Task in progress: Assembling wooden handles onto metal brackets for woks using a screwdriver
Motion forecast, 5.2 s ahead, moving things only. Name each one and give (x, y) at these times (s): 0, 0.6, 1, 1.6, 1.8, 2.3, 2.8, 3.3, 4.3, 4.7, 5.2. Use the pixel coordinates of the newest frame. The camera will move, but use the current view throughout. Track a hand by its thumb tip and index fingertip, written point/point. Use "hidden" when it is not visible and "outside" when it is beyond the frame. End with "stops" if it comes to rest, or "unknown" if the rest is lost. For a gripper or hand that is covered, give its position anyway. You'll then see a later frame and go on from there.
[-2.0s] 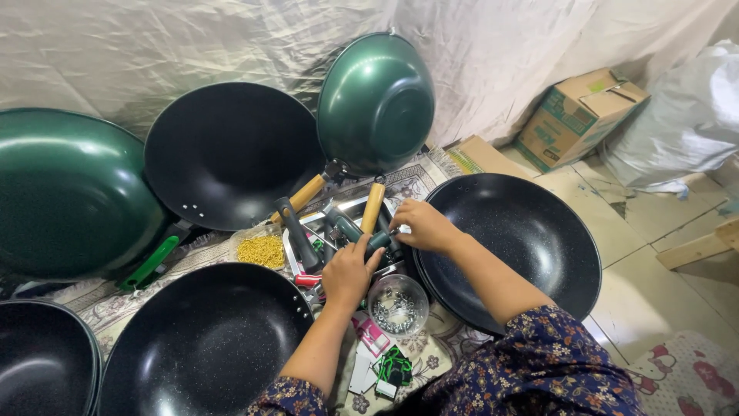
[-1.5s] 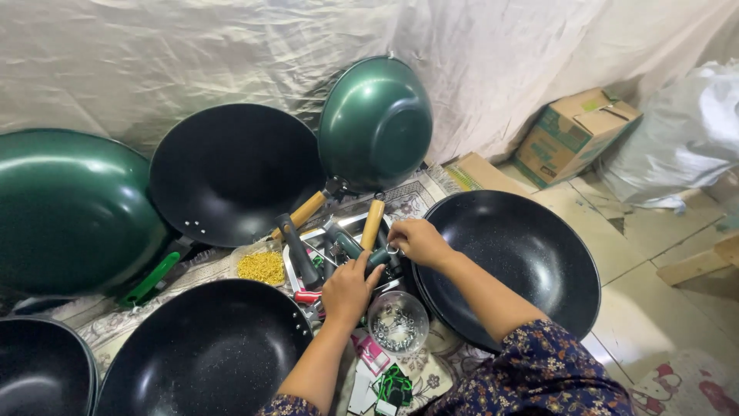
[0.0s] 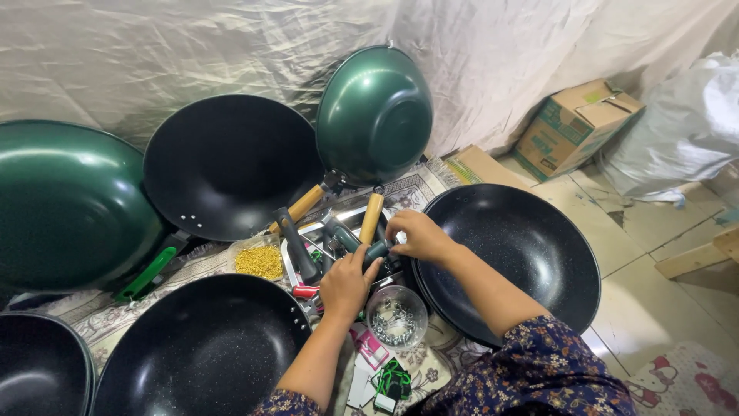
right hand: (393, 253)/(391, 240) (394, 247)/(392, 241) (386, 237)/(386, 234) (394, 244)/(393, 240) (389, 237)/(393, 240) (390, 254)/(392, 237) (391, 248)/(396, 241) (389, 249)/(391, 232) (388, 242)/(392, 240) (389, 234)/(386, 234) (398, 249)/(390, 240)

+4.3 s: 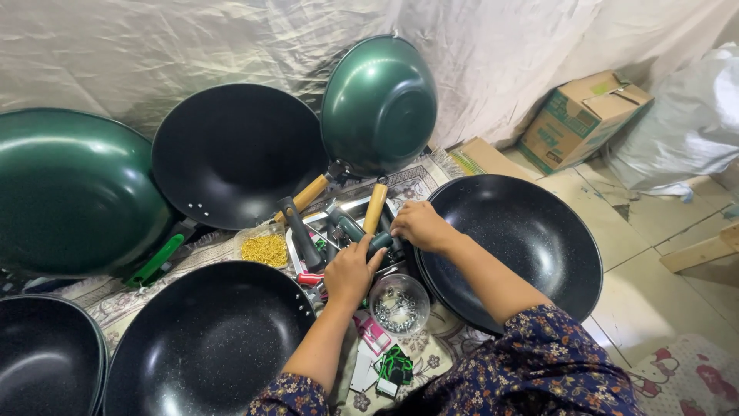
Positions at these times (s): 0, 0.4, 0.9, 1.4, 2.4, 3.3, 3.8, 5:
left hand: (384, 251)/(369, 239) (385, 251)/(370, 238) (385, 251)/(370, 239) (385, 252)/(370, 239) (385, 251)/(370, 239) (384, 251)/(369, 239) (385, 252)/(369, 238) (371, 267)/(366, 238)

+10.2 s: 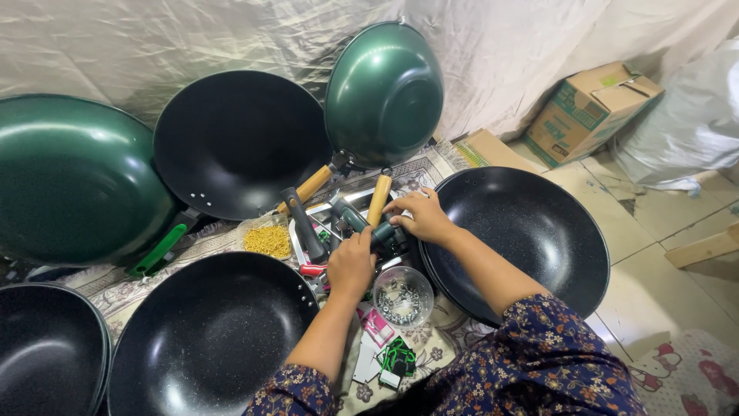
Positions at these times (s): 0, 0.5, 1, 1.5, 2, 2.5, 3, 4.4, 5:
dark green wok handle: (379, 235) (379, 236) (372, 231) (347, 260) stops
small gold fastener: hidden hidden hidden hidden hidden hidden (246, 225) (266, 237) (321, 264)
left hand: (371, 257)/(368, 230) (371, 258)/(368, 230) (366, 253)/(362, 226) (300, 243)/(293, 226) (236, 249)/(238, 240) (244, 244)/(247, 242) (238, 232)/(240, 229) (263, 247)/(266, 243) (315, 260)/(315, 263)
right hand: (390, 221)/(389, 213) (389, 220)/(388, 216) (384, 215)/(385, 212) (330, 212)/(331, 208) (265, 247)/(265, 250) (265, 240)/(265, 242) (258, 229)/(260, 226) (272, 238)/(274, 238) (339, 267)/(340, 274)

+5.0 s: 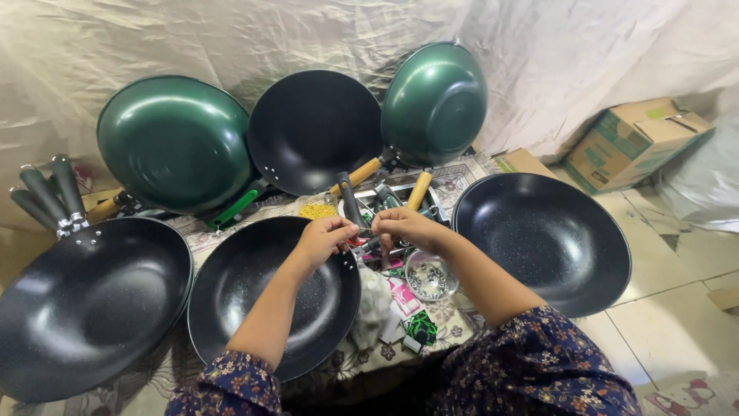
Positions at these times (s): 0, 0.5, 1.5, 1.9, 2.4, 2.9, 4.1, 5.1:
small gold fastener: (363, 230) (364, 239) (394, 257) (396, 256) (405, 260) (402, 261) (367, 239) (369, 240)
left hand: (358, 228)/(356, 233) (360, 236)/(360, 241) (393, 265)/(393, 262) (394, 266)/(395, 263) (404, 276)/(408, 267) (397, 269)/(400, 266) (365, 247)/(362, 240) (369, 249)/(368, 241)
right hand: (377, 231)/(377, 237) (397, 229)/(394, 234) (394, 227)/(397, 226) (387, 236)/(389, 227) (388, 234)/(389, 226) (387, 232)/(389, 223) (378, 245)/(377, 235) (378, 232)/(371, 238)

